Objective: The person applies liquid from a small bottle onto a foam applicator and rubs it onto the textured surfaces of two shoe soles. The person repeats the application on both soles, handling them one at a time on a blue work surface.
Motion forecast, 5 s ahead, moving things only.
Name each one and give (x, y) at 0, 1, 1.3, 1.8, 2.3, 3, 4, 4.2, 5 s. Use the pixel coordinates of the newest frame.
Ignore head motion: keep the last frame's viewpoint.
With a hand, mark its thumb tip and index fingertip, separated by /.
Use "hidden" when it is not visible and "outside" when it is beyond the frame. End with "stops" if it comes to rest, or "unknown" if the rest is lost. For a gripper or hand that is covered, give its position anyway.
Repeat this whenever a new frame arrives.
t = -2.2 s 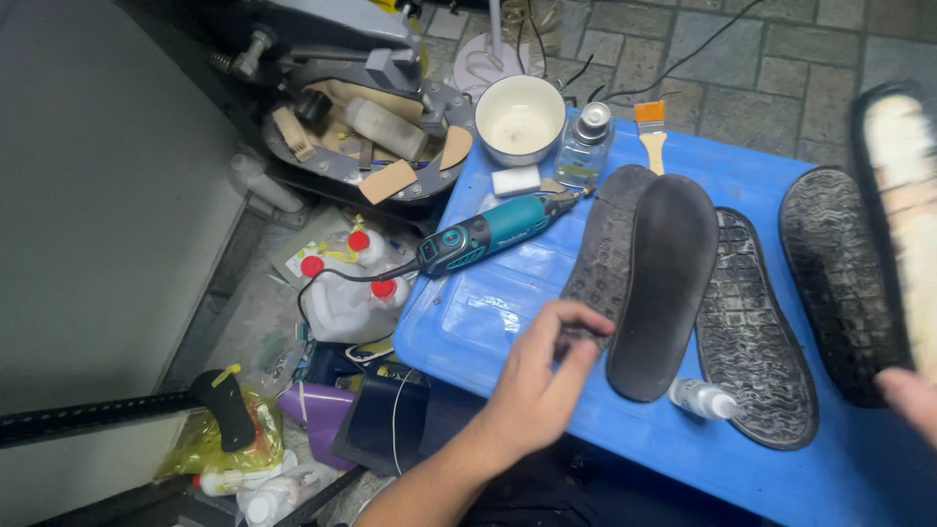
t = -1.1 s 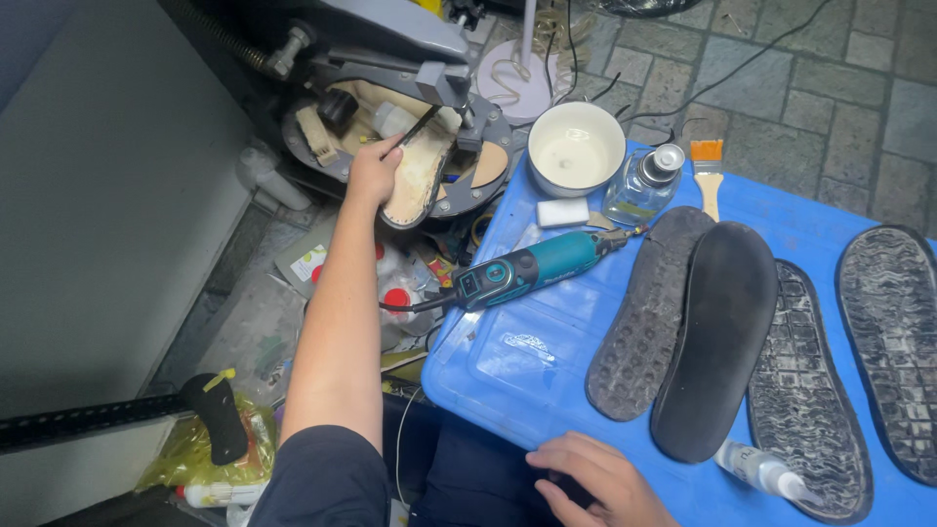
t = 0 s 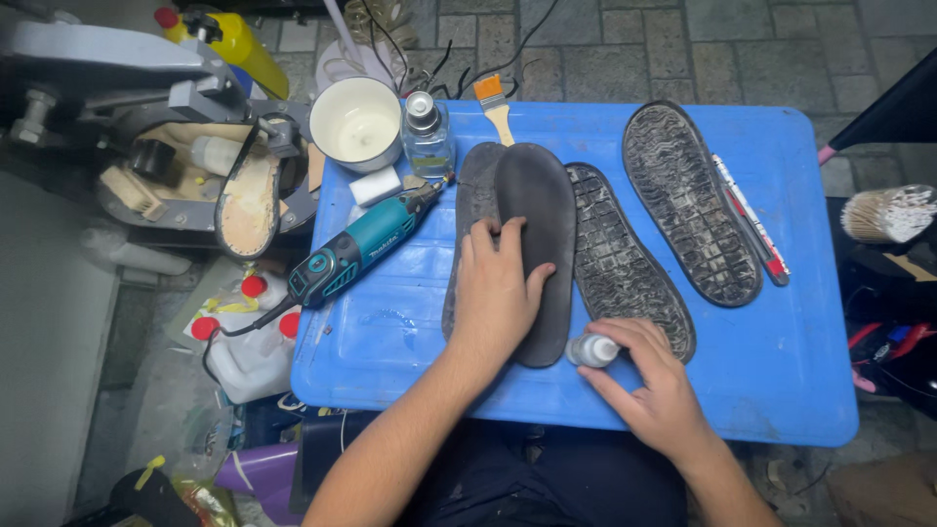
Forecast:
smooth black insole: (540, 246) (386, 313) (371, 322) stops
small clear dropper bottle: (593, 350) (634, 232) (645, 230) (678, 226) (665, 234) (656, 238) (653, 242) (650, 241) (654, 249)
white foam applicator block: (375, 184) (375, 184) (377, 179) (360, 204) (577, 243) (556, 234) (558, 241) (557, 241) (563, 253)
left hand: (558, 271)/(517, 212) (369, 339)/(351, 312) (375, 197)/(345, 172) (382, 218)/(348, 211) (571, 259)/(562, 231) (533, 230)/(548, 248) (555, 256)/(545, 240) (553, 256)/(535, 235) (561, 269)/(530, 241)
right hand: (588, 372)/(598, 328) (618, 257)/(637, 217) (631, 255)/(651, 212) (661, 251)/(689, 201) (656, 257)/(669, 214) (654, 263)/(660, 220) (649, 268)/(653, 224) (648, 267)/(652, 223) (654, 265)/(661, 229)

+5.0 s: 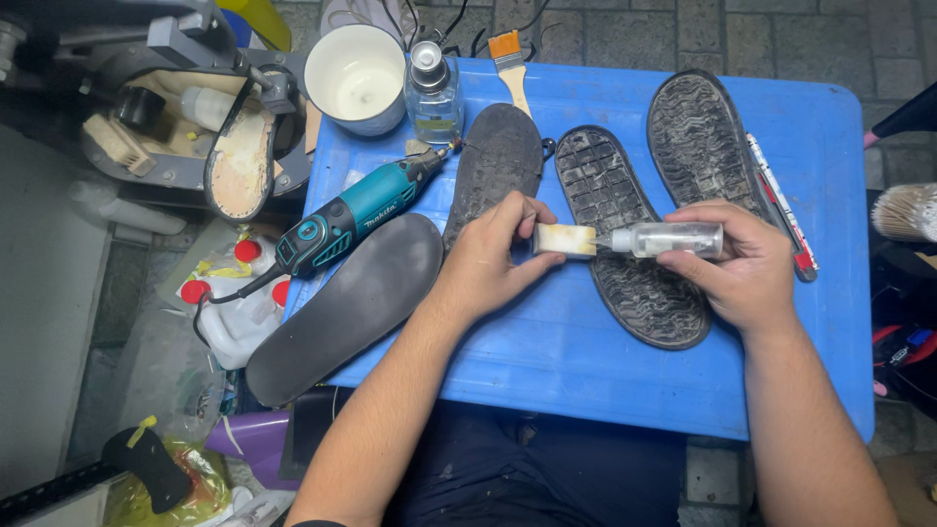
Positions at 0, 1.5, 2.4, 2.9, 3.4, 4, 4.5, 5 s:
small clear dropper bottle: (666, 240) (645, 256) (649, 263) stops
white foam applicator block: (565, 240) (559, 271) stops
left hand: (562, 257)/(529, 225) (546, 294)/(526, 268) (539, 288)/(527, 269) (540, 287)/(527, 267) stops
right hand: (664, 258)/(675, 218) (644, 272)/(649, 237) (647, 279)/(653, 245) stops

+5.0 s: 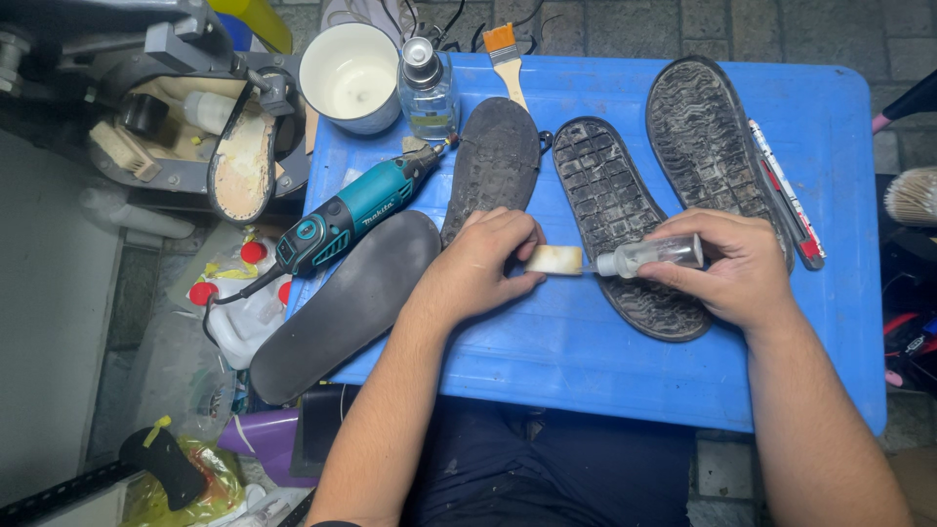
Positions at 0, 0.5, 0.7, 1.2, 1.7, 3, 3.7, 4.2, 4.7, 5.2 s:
small clear dropper bottle: (650, 256) (651, 256) (647, 257) (649, 249) (652, 246) (646, 256) (651, 249) (651, 244) (755, 149) (833, 112)
white foam applicator block: (553, 261) (554, 259) (554, 261) (554, 261) (554, 260) (555, 257) (556, 253) (556, 253) (558, 237) (556, 226)
left hand: (538, 281)/(524, 255) (537, 280)/(521, 256) (537, 279)/(521, 257) (538, 280)/(526, 255) (536, 281)/(526, 255) (541, 279)/(526, 254) (542, 276)/(523, 253) (540, 274)/(528, 248) (544, 258)/(524, 237) (551, 248)/(515, 234)
right hand: (645, 272)/(652, 239) (644, 271)/(651, 237) (643, 272)/(652, 238) (644, 263)/(655, 230) (643, 258)/(657, 228) (642, 274)/(653, 236) (646, 267)/(657, 230) (651, 264)/(658, 222) (738, 183)/(793, 144) (795, 153)/(890, 98)

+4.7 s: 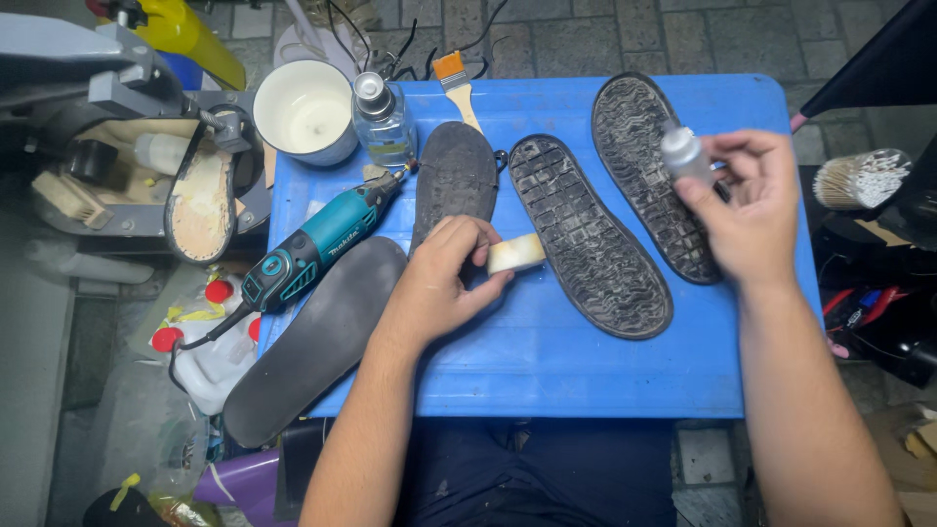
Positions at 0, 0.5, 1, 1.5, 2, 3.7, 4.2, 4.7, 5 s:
small clear dropper bottle: (688, 160) (756, 121) (756, 128) (756, 128) (756, 128) (864, 217) outside hidden hidden
white foam applicator block: (517, 253) (514, 243) (544, 250) (588, 257) (646, 249) hidden hidden (693, 266) (687, 268)
left hand: (506, 275)/(484, 256) (512, 264)/(476, 254) (555, 275)/(515, 273) (603, 306)/(585, 296) (570, 270)/(539, 244) (844, 191)/(857, 182) outside outside outside
right hand: (680, 190)/(724, 151) (730, 158)/(804, 104) (591, 286)/(588, 275) (596, 277)/(591, 273) (641, 274)/(650, 246) (661, 314)/(686, 279) unknown

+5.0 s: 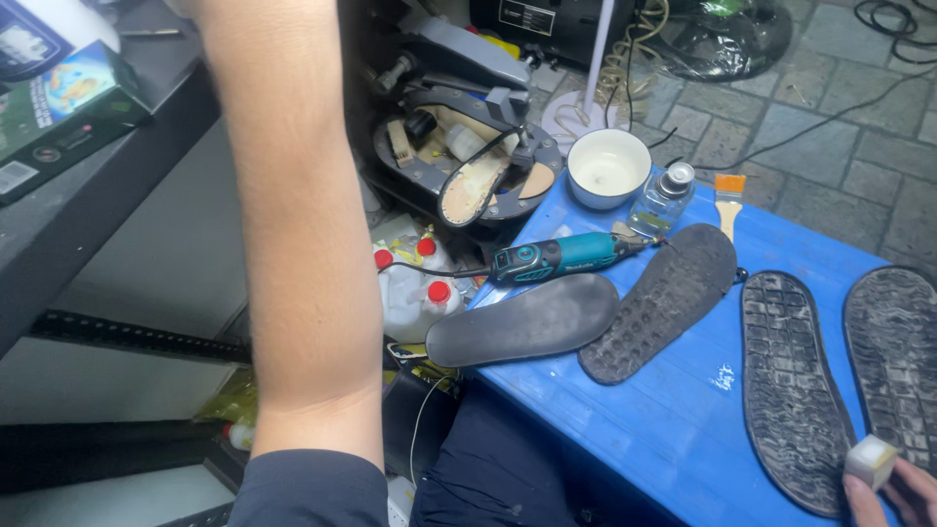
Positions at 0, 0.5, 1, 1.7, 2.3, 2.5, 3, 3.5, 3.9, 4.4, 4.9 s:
white foam applicator block: (870, 463) (883, 481) (848, 452) (851, 421) (866, 380) (839, 393) (830, 392) (859, 377) (800, 406) (804, 401) (787, 415)
black textured rubber sole: (792, 392) (792, 392) (778, 385) (722, 377) (739, 381) stops
left hand: (457, 58)/(433, 39) (755, 308)/(743, 288) (779, 393)/(766, 331) (753, 363)/(780, 331) (764, 364)/(807, 331) (766, 362)/(813, 326) (768, 363)/(821, 326) (767, 363)/(820, 326) (764, 363)/(817, 327) stops
right hand: (848, 479)/(890, 473) (847, 479)/(879, 464) (840, 472)/(853, 443) (841, 441)/(862, 412) (853, 397)/(883, 372) (828, 410)/(853, 384) (817, 410)/(841, 383) (844, 391)/(876, 366) (786, 424)/(814, 401) (791, 422)/(819, 397) (773, 436)/(802, 410)

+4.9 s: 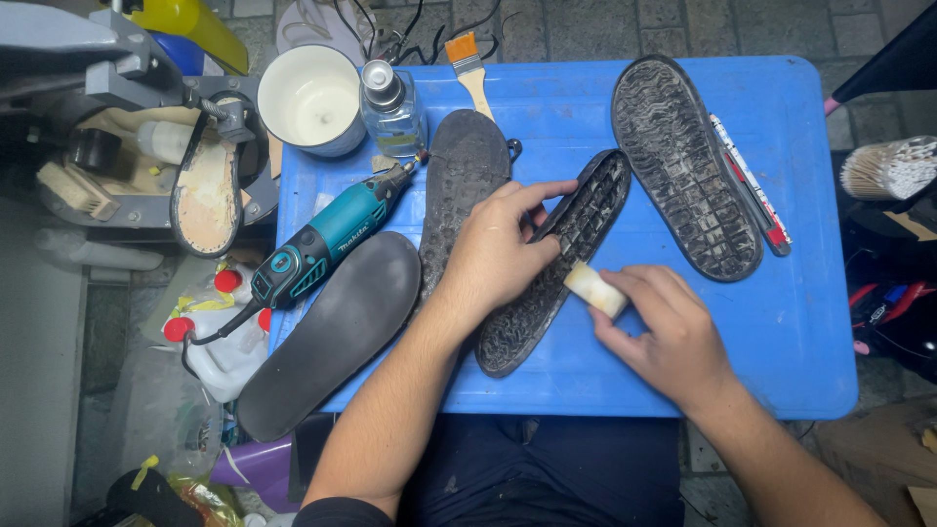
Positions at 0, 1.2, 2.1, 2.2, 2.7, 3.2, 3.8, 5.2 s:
white foam applicator block: (596, 290) (607, 271) (594, 307) (588, 330) (597, 308) (609, 268) (609, 298) (602, 296)
black textured rubber sole: (556, 265) (567, 236) (567, 220) (570, 216) (563, 184) (547, 181) (517, 182) (520, 197)
left hand: (551, 249)/(574, 185) (561, 218)/(550, 184) (558, 200)/(546, 167) (559, 198)/(547, 165) (548, 181)/(535, 152) (538, 201)/(530, 151) (433, 173)/(530, 120) (485, 258)/(525, 129)
right hand: (595, 316)/(604, 279) (612, 292)/(618, 252) (599, 332)/(600, 294) (596, 346)/(596, 309) (602, 329)/(604, 290) (616, 285)/(616, 248) (614, 318)/(616, 279) (598, 310)/(611, 280)

